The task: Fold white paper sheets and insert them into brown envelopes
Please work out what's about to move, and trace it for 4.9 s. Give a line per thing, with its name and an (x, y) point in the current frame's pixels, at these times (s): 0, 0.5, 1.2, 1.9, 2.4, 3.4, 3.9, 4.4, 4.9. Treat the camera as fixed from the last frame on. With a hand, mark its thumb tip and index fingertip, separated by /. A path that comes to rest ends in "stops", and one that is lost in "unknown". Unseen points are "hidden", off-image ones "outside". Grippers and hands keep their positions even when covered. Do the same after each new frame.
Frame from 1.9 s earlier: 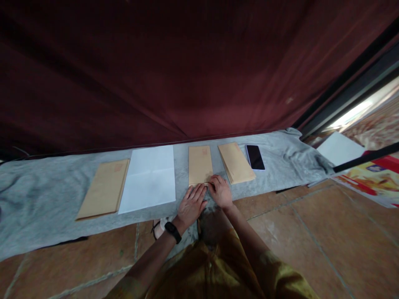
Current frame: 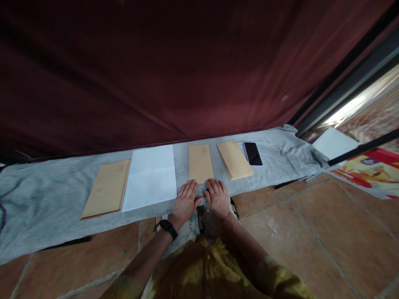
left hand: (200, 198)/(198, 184) (205, 197)/(204, 184) (202, 194)/(205, 183) (203, 195)/(204, 182) (201, 196)/(196, 181) (199, 196)/(194, 182) (205, 195)/(208, 183) (202, 196)/(200, 183) (194, 189)/(193, 181)

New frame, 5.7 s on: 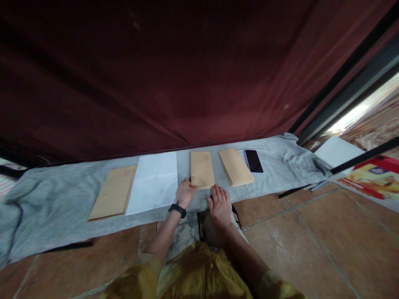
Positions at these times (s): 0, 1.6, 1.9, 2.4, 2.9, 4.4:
left hand: (197, 187)/(193, 188) (204, 191)/(202, 200) (199, 193)/(199, 199) (198, 194)/(199, 196) (209, 205)/(210, 194) (207, 208)/(206, 193)
right hand: (210, 199)/(212, 188) (205, 202)/(204, 190) (204, 202)/(204, 190) (209, 202)/(209, 190) (212, 202)/(210, 191) (214, 202)/(212, 191)

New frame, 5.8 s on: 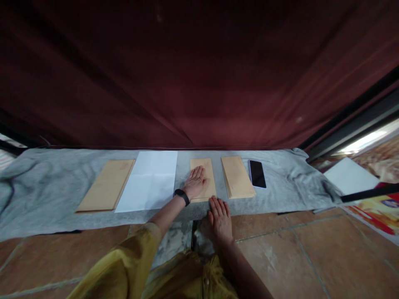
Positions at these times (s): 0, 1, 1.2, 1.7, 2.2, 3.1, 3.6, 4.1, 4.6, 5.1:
brown envelope: (203, 179) (203, 179) (203, 179) (203, 179) (203, 179) (203, 179) (203, 179) (203, 179) (204, 175) (212, 176)
left hand: (207, 181)/(204, 172) (206, 223)/(207, 206) (203, 220)/(206, 206) (201, 219)/(202, 204) (201, 218)/(199, 203) (201, 220)/(200, 203) (186, 195)/(186, 190) (197, 198)/(195, 198) (210, 193)/(205, 198) (211, 201)/(206, 202)
right hand: (211, 212)/(210, 200) (211, 212)/(210, 200) (205, 212)/(204, 200) (210, 213)/(209, 200) (210, 213)/(211, 200) (207, 214)/(208, 200) (206, 213)/(209, 200) (206, 213)/(209, 199) (211, 201)/(208, 189) (216, 197)/(214, 200)

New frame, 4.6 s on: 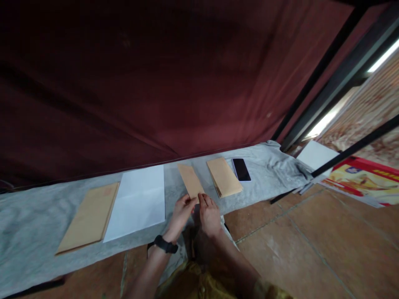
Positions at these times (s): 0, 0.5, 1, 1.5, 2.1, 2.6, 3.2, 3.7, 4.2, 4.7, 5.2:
left hand: (199, 197)/(196, 203) (201, 204)/(197, 207) (196, 204)/(190, 206) (194, 205)/(189, 205) (201, 221)/(203, 209) (203, 222)/(205, 207) (202, 224)/(203, 208) (206, 222)/(205, 206) (208, 223)/(206, 207) (200, 210)/(202, 199) (193, 204)/(190, 193)
right hand: (203, 205)/(198, 194) (206, 199)/(205, 203) (207, 207)/(203, 209) (206, 217)/(202, 206) (206, 218)/(202, 206) (212, 218)/(207, 207) (202, 209)/(199, 200) (199, 187)/(196, 179) (201, 192)/(198, 185) (208, 212)/(203, 201) (210, 217)/(207, 203)

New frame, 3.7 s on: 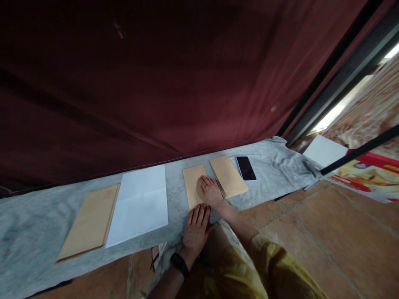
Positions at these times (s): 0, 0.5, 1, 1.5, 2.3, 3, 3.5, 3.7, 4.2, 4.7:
brown envelope: (197, 186) (197, 186) (197, 186) (197, 186) (197, 186) (198, 185) (193, 177) (196, 174) (200, 190) (201, 192)
left hand: (210, 224)/(209, 208) (213, 225)/(210, 209) (204, 212)/(206, 201) (196, 206)/(193, 194) (203, 222)/(206, 210) (203, 211)/(206, 201) (196, 197)/(199, 191) (188, 190)/(189, 194) (200, 210)/(195, 210) unknown
right hand: (202, 187)/(199, 180) (204, 193)/(201, 185) (212, 214)/(207, 203) (215, 219)/(211, 205) (218, 215)/(214, 204) (218, 206)/(215, 202) (215, 204)/(213, 199) (212, 206)/(210, 203) (211, 208)/(212, 208) (215, 208)/(215, 211)

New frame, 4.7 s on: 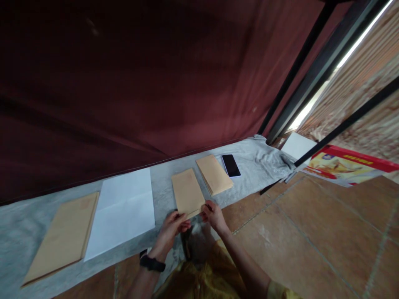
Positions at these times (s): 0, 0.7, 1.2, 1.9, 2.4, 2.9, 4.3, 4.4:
brown envelope: (188, 193) (199, 177) (190, 175) (202, 172) (201, 173) (202, 174) (213, 171) (213, 171)
right hand: (202, 207)/(203, 209) (235, 185)/(232, 181) (234, 183)/(230, 180) (232, 184)/(228, 181) (230, 187)/(228, 181) (230, 187)/(228, 181) (223, 187)/(223, 189) (224, 186)/(224, 187)

